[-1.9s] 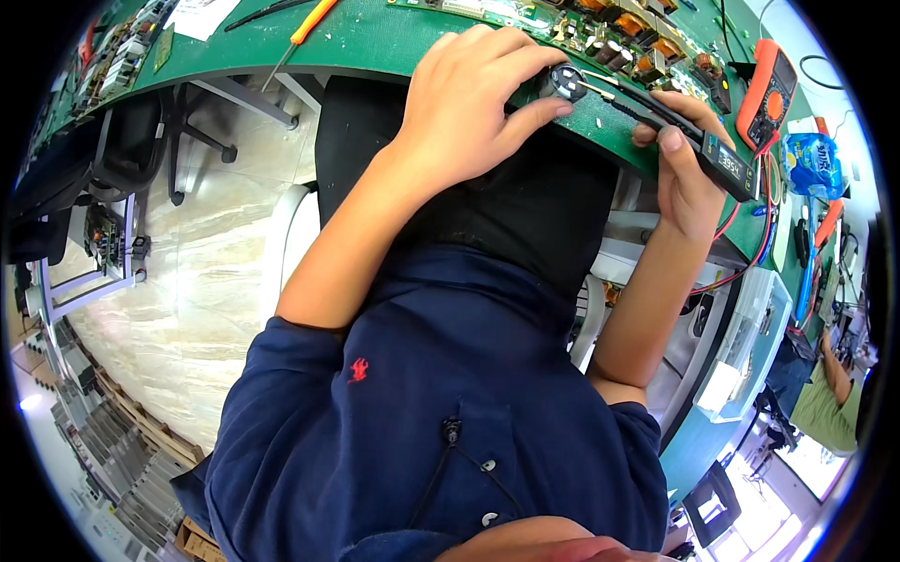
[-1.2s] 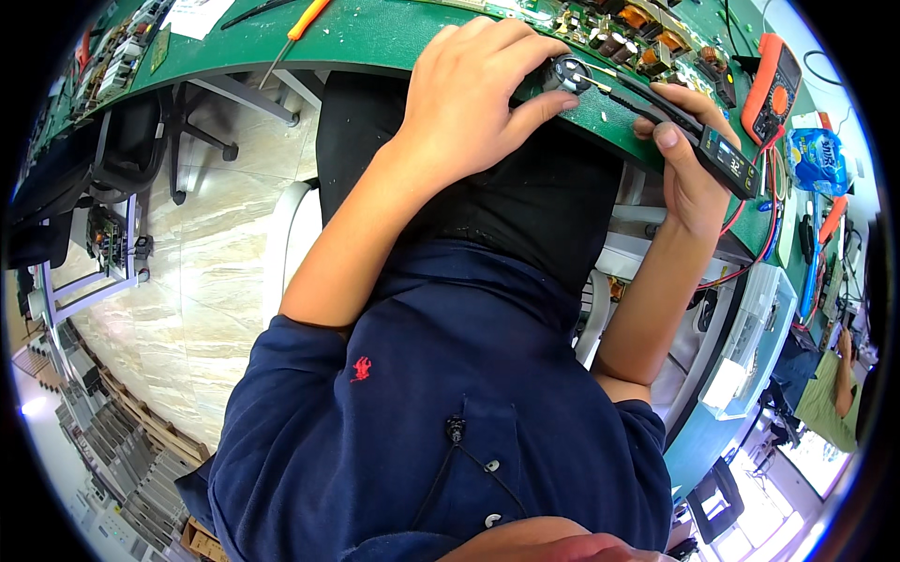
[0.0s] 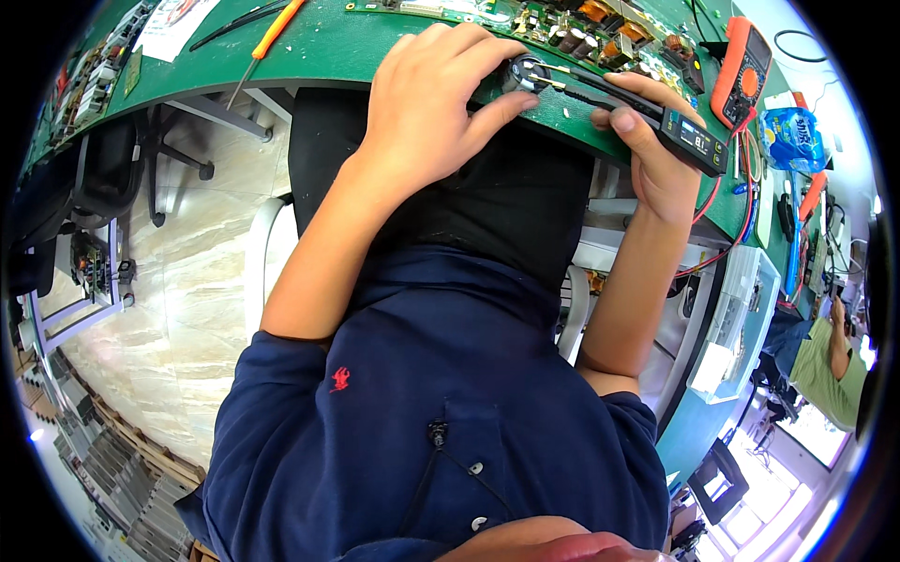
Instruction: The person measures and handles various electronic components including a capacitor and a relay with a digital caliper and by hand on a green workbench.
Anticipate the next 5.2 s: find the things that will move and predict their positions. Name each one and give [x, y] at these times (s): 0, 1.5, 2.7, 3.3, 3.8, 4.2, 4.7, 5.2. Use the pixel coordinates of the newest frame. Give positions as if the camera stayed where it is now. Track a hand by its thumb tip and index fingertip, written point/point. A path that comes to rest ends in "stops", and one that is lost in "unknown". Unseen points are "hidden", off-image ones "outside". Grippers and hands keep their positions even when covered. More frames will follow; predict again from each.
black digital tweezer meter: [661, 121] [661, 122] [674, 103] [674, 102] [677, 107] stops
black cylindrical capacitor: hidden [522, 76] [522, 48] [510, 65] [502, 106] [492, 118] stops
right hand: [613, 109]/[612, 75] [611, 111]/[612, 76] [672, 103]/[657, 70] stops

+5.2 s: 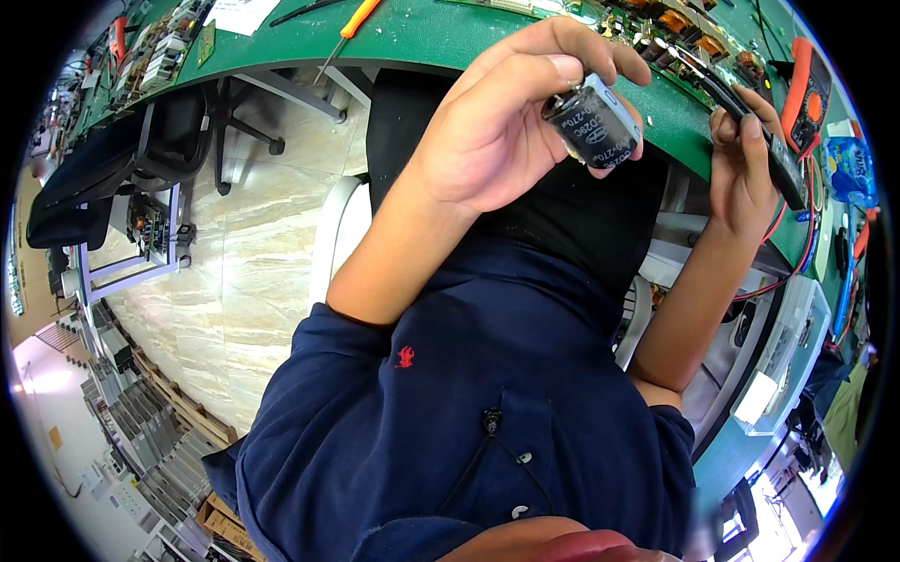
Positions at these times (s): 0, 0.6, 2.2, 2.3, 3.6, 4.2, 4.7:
black digital tweezer meter: [754, 129] [754, 128] [766, 150] [765, 149] [751, 147] [738, 143] [739, 140]
black cylindrical capacitor: [592, 124] [605, 110] [611, 105] [611, 105] [605, 72] [610, 79] [610, 79]
left hand: [563, 58]/[609, 67] [548, 54]/[599, 41] [573, 132]/[568, 33] [573, 133]/[568, 34] [592, 85]/[602, 46] [600, 92]/[602, 46] [602, 93]/[603, 46]
right hand: [752, 122]/[735, 82] [752, 122]/[734, 83] [739, 133]/[739, 88] [739, 133]/[739, 88] [714, 122]/[716, 84] [691, 127]/[696, 92] [696, 124]/[698, 89]

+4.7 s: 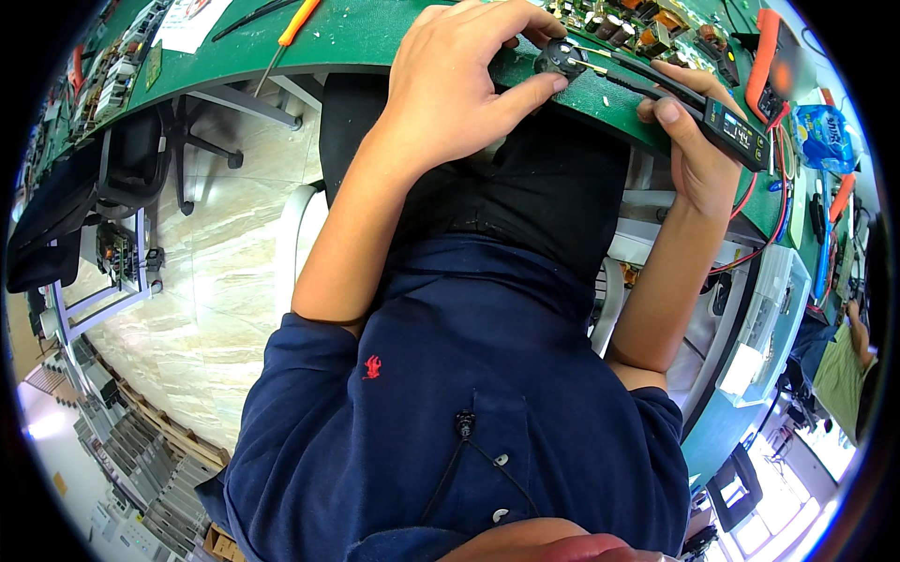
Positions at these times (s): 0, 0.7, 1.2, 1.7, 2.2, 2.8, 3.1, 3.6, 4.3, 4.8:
black digital tweezer meter: [705, 114] [704, 109] [703, 109] [703, 108] [703, 108] [704, 110] [703, 110] [702, 109] [704, 145] [832, 317]
black cylindrical capacitor: [560, 60] [560, 61] [559, 60] [560, 60] [559, 59] [560, 59] [558, 60] [559, 60] [625, 96] [809, 276]
left hand: [552, 76]/[550, 26] [551, 76]/[548, 28] [552, 75]/[547, 28] [552, 75]/[545, 29] [551, 73]/[544, 28] [551, 73]/[544, 28] [552, 75]/[545, 29] [561, 84]/[558, 34] [604, 118]/[624, 67] [641, 166]/[676, 80]

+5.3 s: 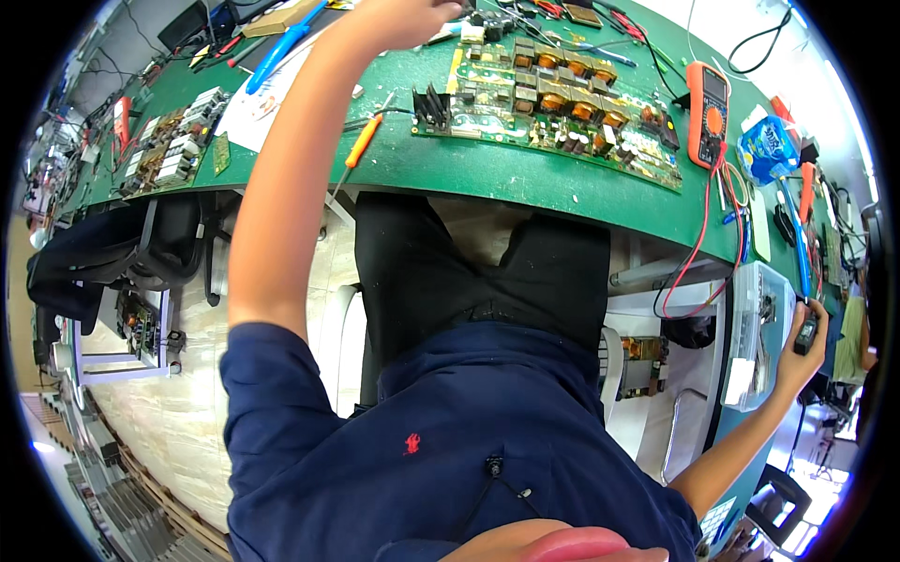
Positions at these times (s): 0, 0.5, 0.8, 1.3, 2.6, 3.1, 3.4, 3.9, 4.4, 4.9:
black digital tweezer meter: [809, 323] [763, 311] [739, 288] [685, 239] [687, 240] [684, 236] [682, 237] [686, 241] [653, 194] [644, 186]
white tape-wrapped capacitor: [471, 34] [472, 35] [470, 24] [561, 169] [568, 170] [587, 204] [575, 196] [545, 164] [547, 170] [545, 171]
left hand: [457, 13]/[449, 9] [459, 35]/[470, 22] [462, 38]/[468, 18] [545, 177]/[557, 150] [556, 188]/[563, 144] [571, 229]/[585, 155] [558, 221]/[571, 145] [544, 179]/[540, 138] [555, 183]/[533, 152] [553, 185]/[535, 153]
right hand: [802, 305]/[810, 300] [750, 285]/[763, 268] [721, 264]/[736, 244] [660, 216]/[675, 197] [662, 216]/[672, 194] [657, 216]/[670, 198] [656, 216]/[668, 196] [670, 226]/[674, 193] [619, 187]/[618, 161] [618, 183]/[609, 160]

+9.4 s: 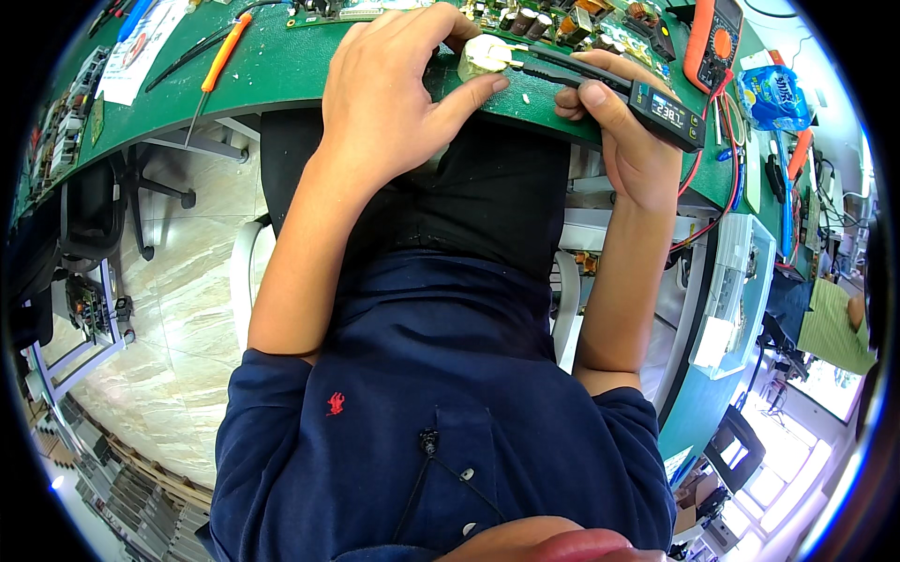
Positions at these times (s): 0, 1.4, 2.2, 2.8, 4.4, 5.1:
left hand: [499, 81]/[479, 39] [498, 87]/[466, 3] [493, 86]/[463, 9] [499, 94]/[485, 18] unknown
right hand: [588, 86]/[578, 54] [604, 83]/[590, 53] [601, 84]/[591, 55] [590, 88]/[586, 56] [604, 63]/[599, 45] [600, 70]/[596, 47]

